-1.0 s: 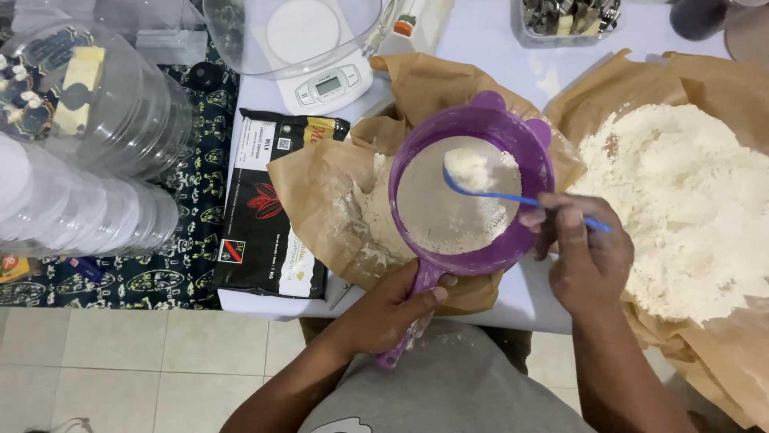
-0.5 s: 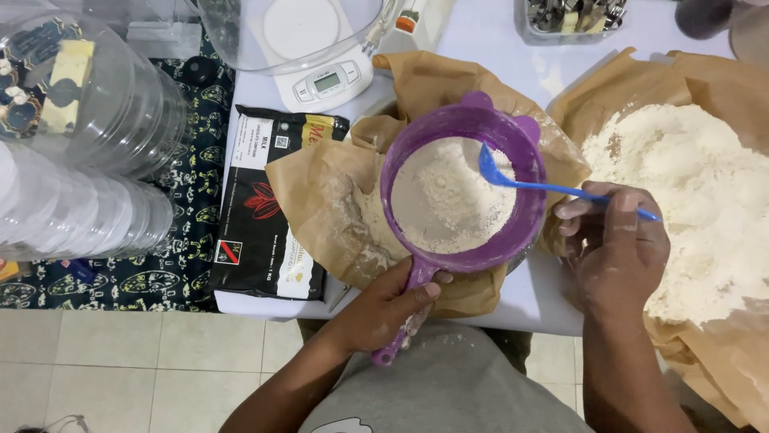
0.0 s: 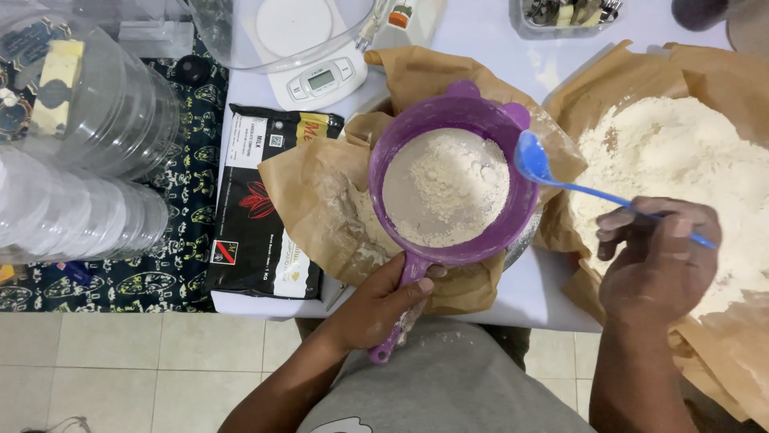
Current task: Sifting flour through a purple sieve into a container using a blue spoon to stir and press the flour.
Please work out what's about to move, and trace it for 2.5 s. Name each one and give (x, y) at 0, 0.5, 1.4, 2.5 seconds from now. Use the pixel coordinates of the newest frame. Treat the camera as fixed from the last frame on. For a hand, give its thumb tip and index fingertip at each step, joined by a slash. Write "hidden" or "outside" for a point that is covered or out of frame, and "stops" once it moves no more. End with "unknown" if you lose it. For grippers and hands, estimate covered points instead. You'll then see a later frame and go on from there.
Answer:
purple plastic sieve: (453, 185) (457, 191) (471, 195) (454, 186)
blue plastic spoon: (577, 189) (514, 210) (494, 212) (705, 186)
left hand: (428, 281)/(444, 260) (433, 287)/(451, 286) (441, 292)/(452, 290) (424, 278)/(444, 272)
right hand: (677, 216)/(642, 208) (560, 232)/(536, 234) (541, 241)/(521, 234) (745, 230)/(729, 209)

